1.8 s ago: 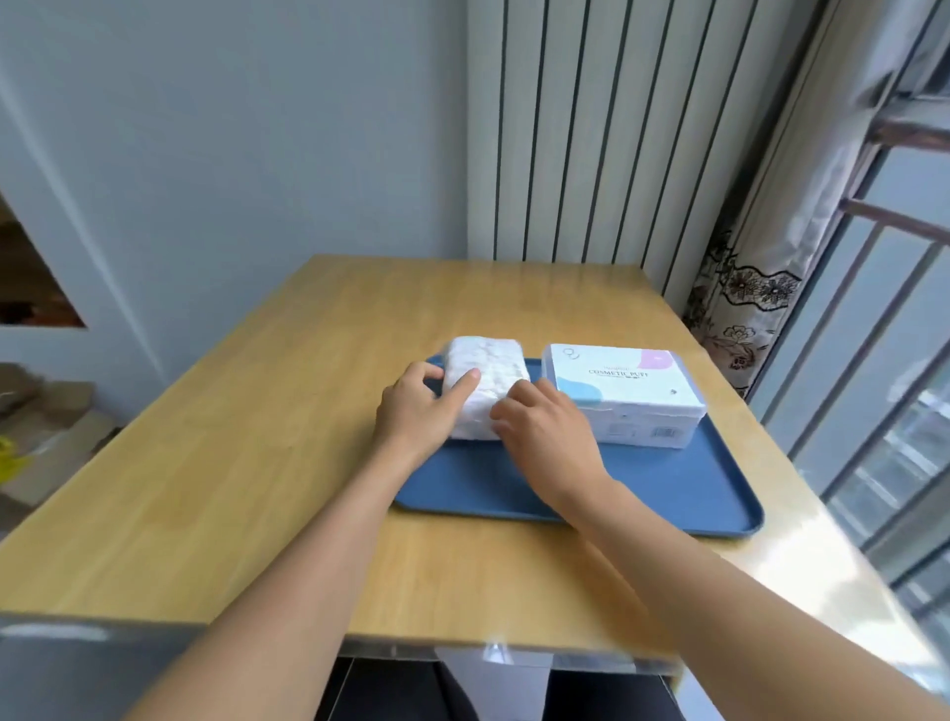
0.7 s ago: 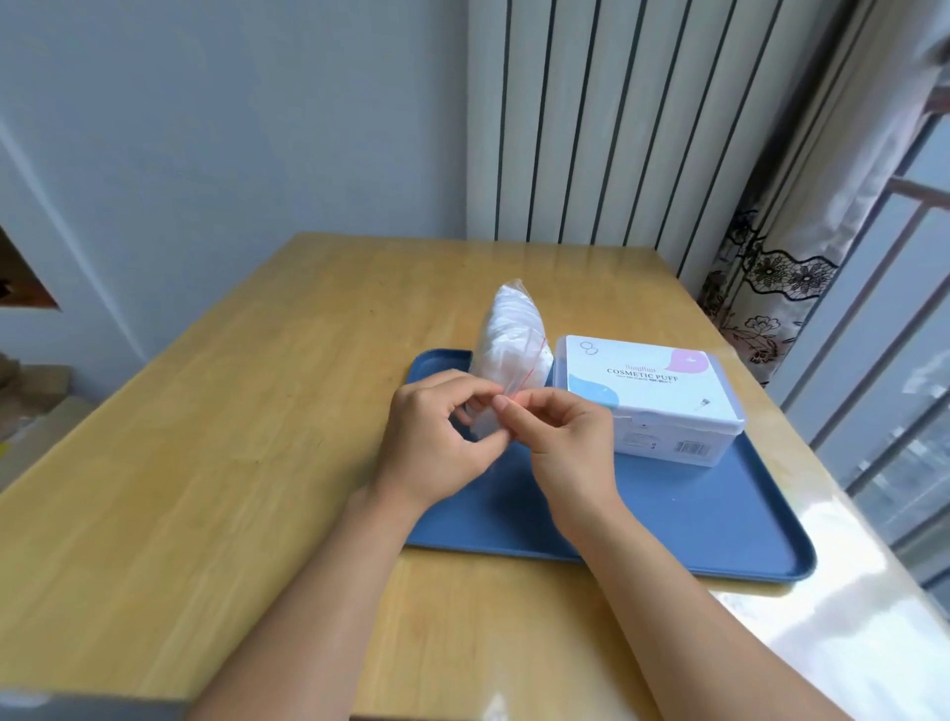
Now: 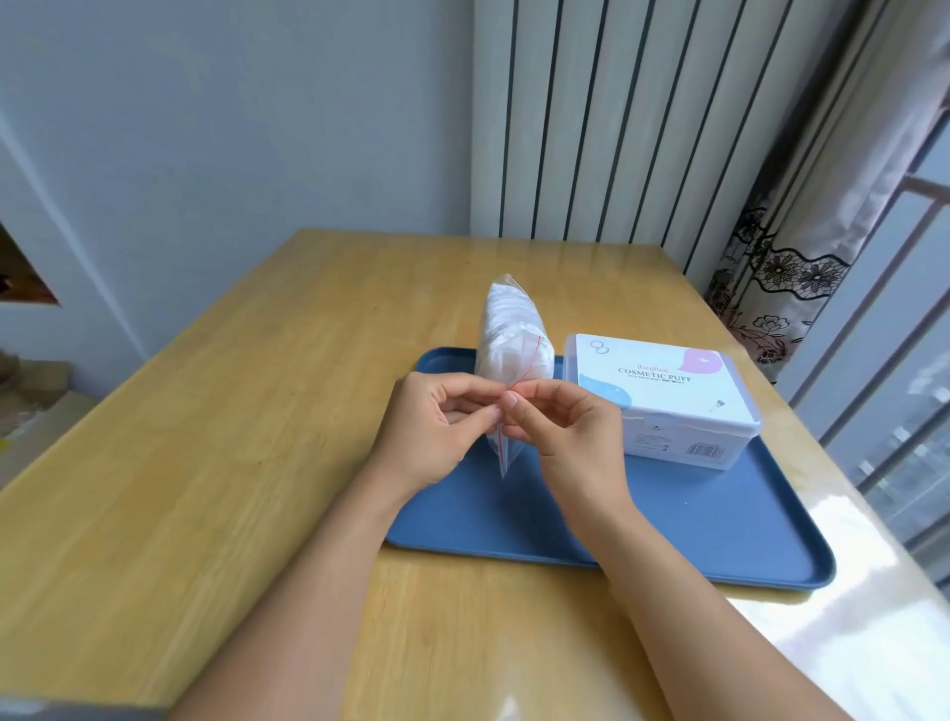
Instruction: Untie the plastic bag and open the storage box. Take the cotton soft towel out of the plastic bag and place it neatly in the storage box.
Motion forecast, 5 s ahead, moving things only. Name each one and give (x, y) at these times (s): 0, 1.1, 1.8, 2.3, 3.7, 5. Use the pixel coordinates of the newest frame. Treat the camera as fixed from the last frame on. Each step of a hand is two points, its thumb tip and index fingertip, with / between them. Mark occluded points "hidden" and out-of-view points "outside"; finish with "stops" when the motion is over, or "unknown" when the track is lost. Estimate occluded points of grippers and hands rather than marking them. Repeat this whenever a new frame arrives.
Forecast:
clear zip bag of cotton towels: (512, 349) (518, 340) (484, 347) (487, 381) (471, 386) (491, 380)
clear plastic storage box with hinged lid: (659, 398) (659, 398) (659, 398) (659, 398) (645, 419) (684, 431)
left hand: (497, 408)/(508, 392) (493, 384)/(493, 389) (484, 382)/(444, 317) (439, 416)/(474, 386) (598, 455)/(555, 374) (474, 373)/(474, 359)
right hand: (508, 397)/(510, 397) (520, 381)/(507, 401) (529, 398)/(526, 415) (523, 458)/(527, 498) (682, 389)/(675, 370) (544, 412)/(535, 397)

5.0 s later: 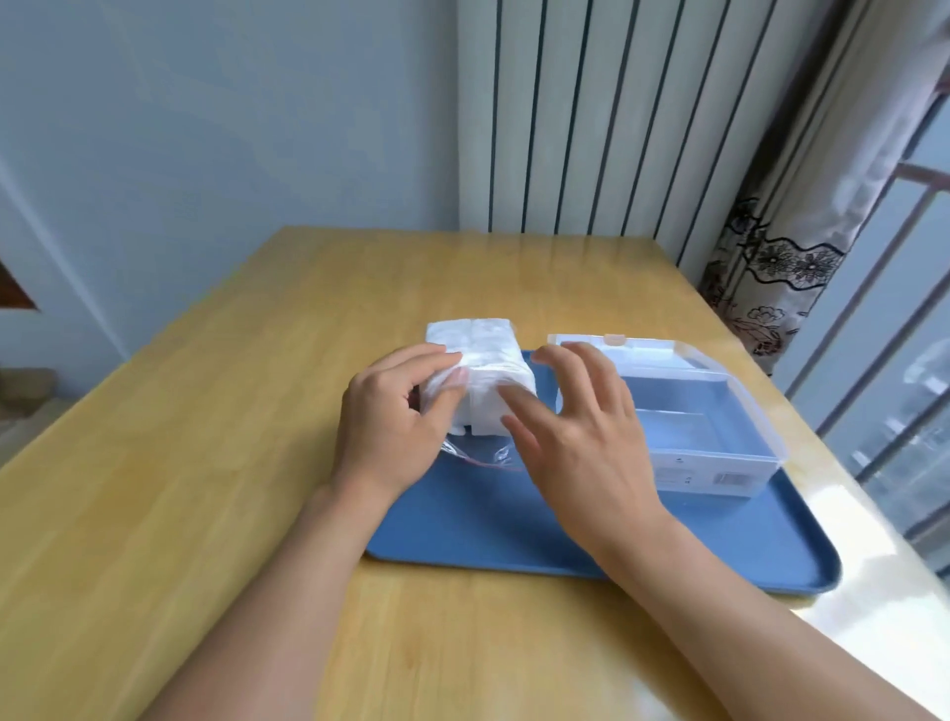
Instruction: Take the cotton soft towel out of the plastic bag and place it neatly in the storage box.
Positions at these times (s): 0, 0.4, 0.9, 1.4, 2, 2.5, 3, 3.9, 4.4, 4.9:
clear plastic storage box with hinged lid: (675, 427) (675, 427) (675, 427) (675, 427) (675, 427) (675, 427) (675, 427) (675, 427) (675, 427) (647, 426)
stack of white cotton towels: hidden hidden hidden (535, 427) (628, 378) (622, 398) (587, 367) (588, 385) (605, 391) (701, 412)
left hand: (459, 372)/(460, 357) (468, 383)/(467, 360) (455, 418)/(472, 366) (447, 427)/(465, 353) (611, 344)/(627, 322) (615, 361)/(646, 360) (559, 345)/(600, 348) (557, 338)/(615, 345) (579, 348)/(607, 352) (642, 458)/(606, 466)
right hand: (534, 411)/(525, 396) (526, 452)/(514, 394) (531, 457)/(525, 413) (509, 438)/(541, 399) (644, 332)/(607, 341) (714, 324)/(641, 349) (593, 387)/(600, 359) (591, 416)/(586, 317) (589, 392)/(590, 334) (702, 397)/(726, 340)

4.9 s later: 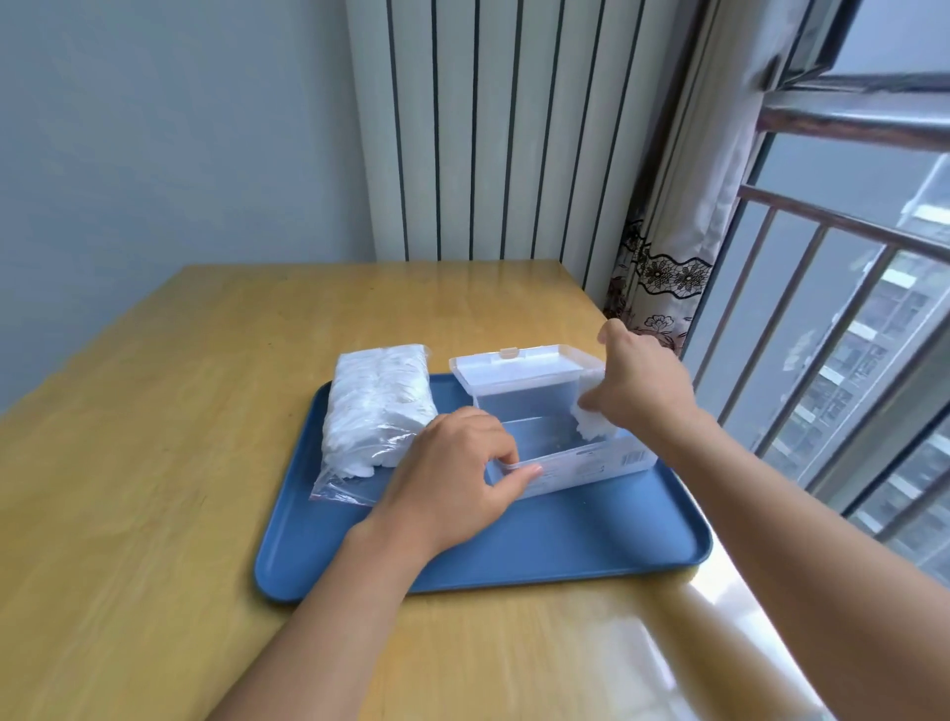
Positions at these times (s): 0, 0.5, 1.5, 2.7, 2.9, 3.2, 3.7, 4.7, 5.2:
stack of white cotton towels: (597, 416) (597, 414) (595, 386) stops
stack of white cotton towels: hidden hidden hidden (423, 380) (451, 356) (481, 377) (493, 389) (490, 377) (485, 376)
left hand: (538, 464)/(507, 476) (534, 465)/(500, 478) (349, 447)/(350, 403) (392, 366)/(390, 333) (431, 315)/(437, 306) (453, 362)/(484, 360) (465, 377)/(501, 381) (460, 382)/(486, 358) (493, 388)/(492, 358)
right hand: (596, 402)/(611, 349) (561, 359)/(597, 389) (400, 482)/(393, 419) (436, 402)/(424, 352) (452, 341)/(424, 322) (459, 358)/(449, 334) (477, 372)/(469, 357) (497, 346)/(511, 301) (491, 339)/(515, 302)

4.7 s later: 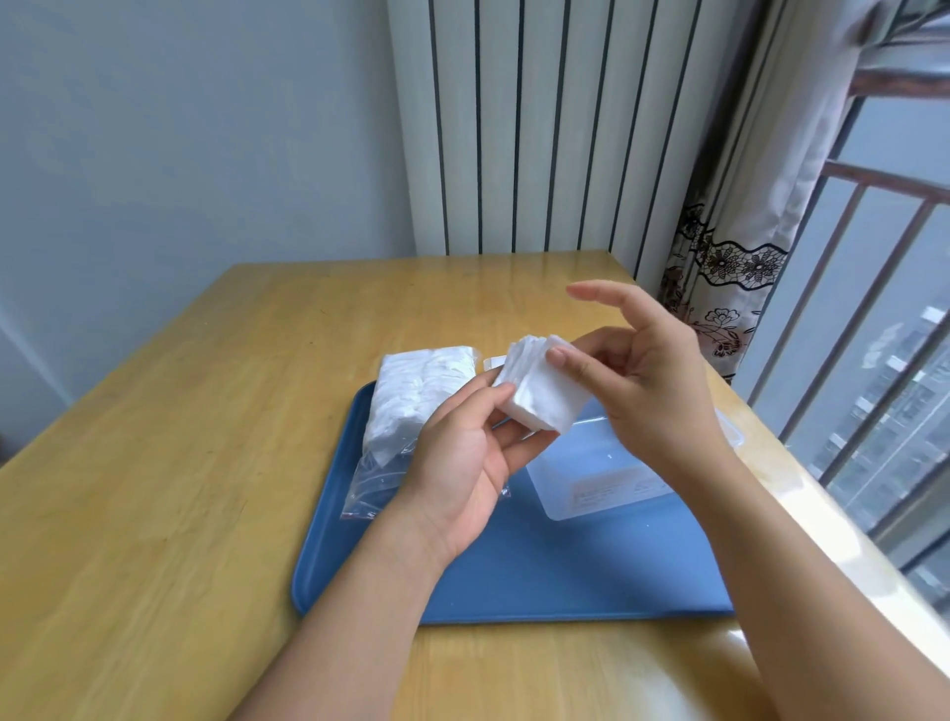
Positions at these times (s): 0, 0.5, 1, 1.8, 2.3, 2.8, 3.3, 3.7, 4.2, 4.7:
clear plastic storage box with hinged lid: (606, 464) (606, 464) (606, 464) (606, 464) (606, 464) (606, 464) (631, 447) (622, 448) (606, 447) (591, 444)
stack of white cotton towels: (542, 384) (536, 383) (548, 388) (532, 389) (540, 397) (584, 396) (630, 385) (621, 416) stops
left hand: (508, 388)/(537, 362) (545, 396)/(543, 362) (561, 403)/(554, 381) (560, 420)/(536, 335) (552, 422)/(551, 383) (565, 416)/(513, 327) (593, 458)/(556, 491) (596, 457)/(553, 487) (594, 459)/(557, 486) (383, 430)/(407, 344)
right hand: (551, 349)/(566, 298) (544, 342)/(571, 300) (628, 303)/(562, 289) (588, 311)/(512, 305) (538, 340)/(525, 294) (568, 385)/(584, 386) (623, 361)/(640, 371) (633, 396)/(657, 393) (560, 383)/(609, 443) (452, 508)/(458, 515)

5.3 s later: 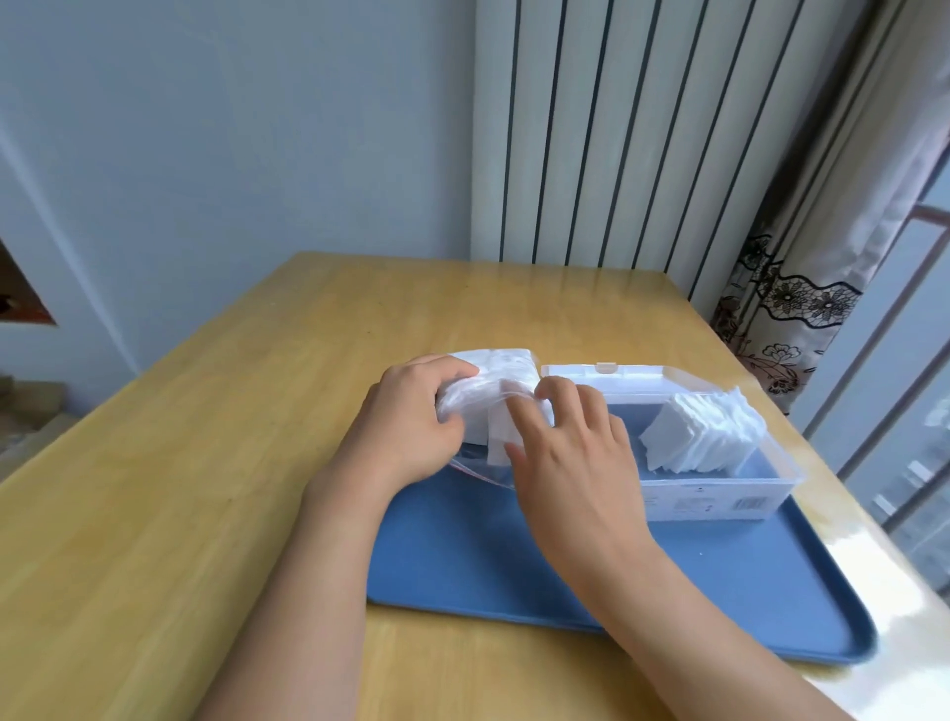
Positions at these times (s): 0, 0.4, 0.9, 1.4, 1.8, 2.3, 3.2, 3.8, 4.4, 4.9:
clear zip bag of cotton towels: (487, 401) (489, 405) (494, 399) (494, 401) (496, 400) (497, 401) (490, 408) (492, 368) stops
stack of white cotton towels: hidden hidden hidden (525, 445) (527, 441) (526, 447) (530, 407) (586, 372) (576, 378) (564, 390)
left hand: (446, 416)/(480, 373) (445, 425)/(480, 382) (461, 414)/(487, 375) (460, 415)/(487, 380) (465, 415)/(492, 381) (466, 415)/(491, 382) (476, 426)/(485, 381) (569, 392)/(565, 354) (557, 397)/(570, 359) (569, 410)/(595, 371)
right hand: (534, 475)/(521, 402) (526, 442)/(536, 431) (521, 428)/(536, 391) (533, 437)/(526, 437) (521, 435)/(532, 403) (534, 452)/(537, 431) (546, 415)/(555, 400) (600, 374)/(590, 359) (598, 365)/(616, 345) (588, 383)/(593, 380)

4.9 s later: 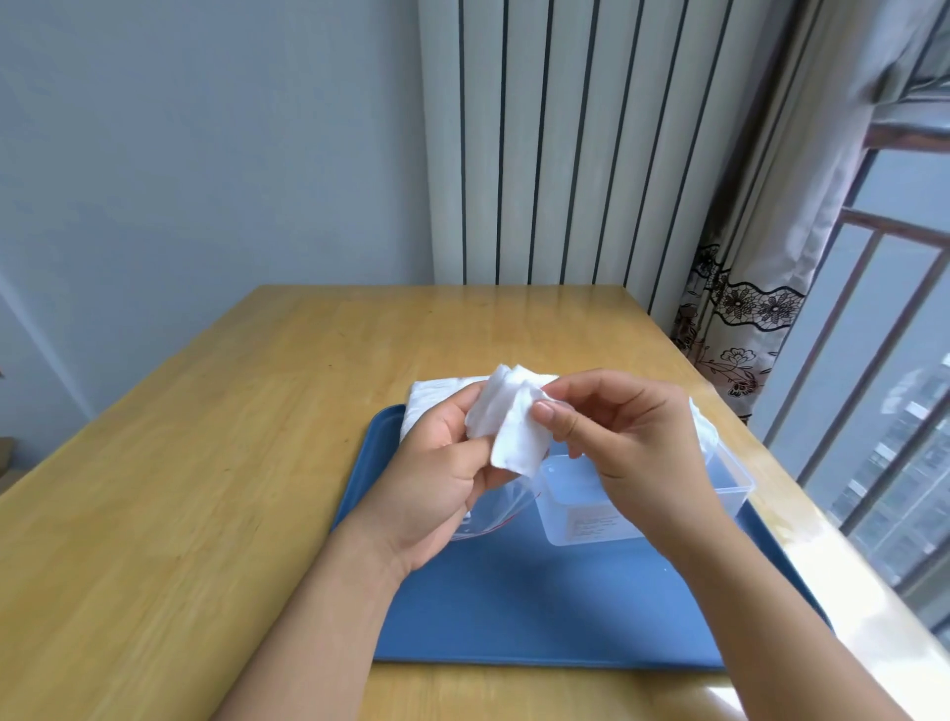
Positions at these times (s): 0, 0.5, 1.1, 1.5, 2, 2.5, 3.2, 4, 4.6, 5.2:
stack of white cotton towels: (514, 418) (519, 422) (522, 426) (518, 422) (522, 422) (526, 428) (531, 430) (532, 428) (533, 432) (522, 453)
left hand: (521, 437)/(543, 395) (515, 445)/(560, 405) (535, 429)/(559, 403) (514, 405)/(556, 392) (511, 409)/(556, 388) (517, 404)/(548, 394) (504, 408)/(545, 401) (507, 407)/(549, 394) (508, 408)/(551, 402) (518, 419)/(551, 414)
right hand: (535, 410)/(539, 407) (530, 412)/(541, 411) (530, 416)/(522, 374) (549, 406)/(528, 410) (550, 405)/(538, 417) (529, 423)/(534, 379) (527, 419)/(566, 345) (526, 424)/(544, 397) (528, 425)/(551, 415) (517, 446)/(507, 430)

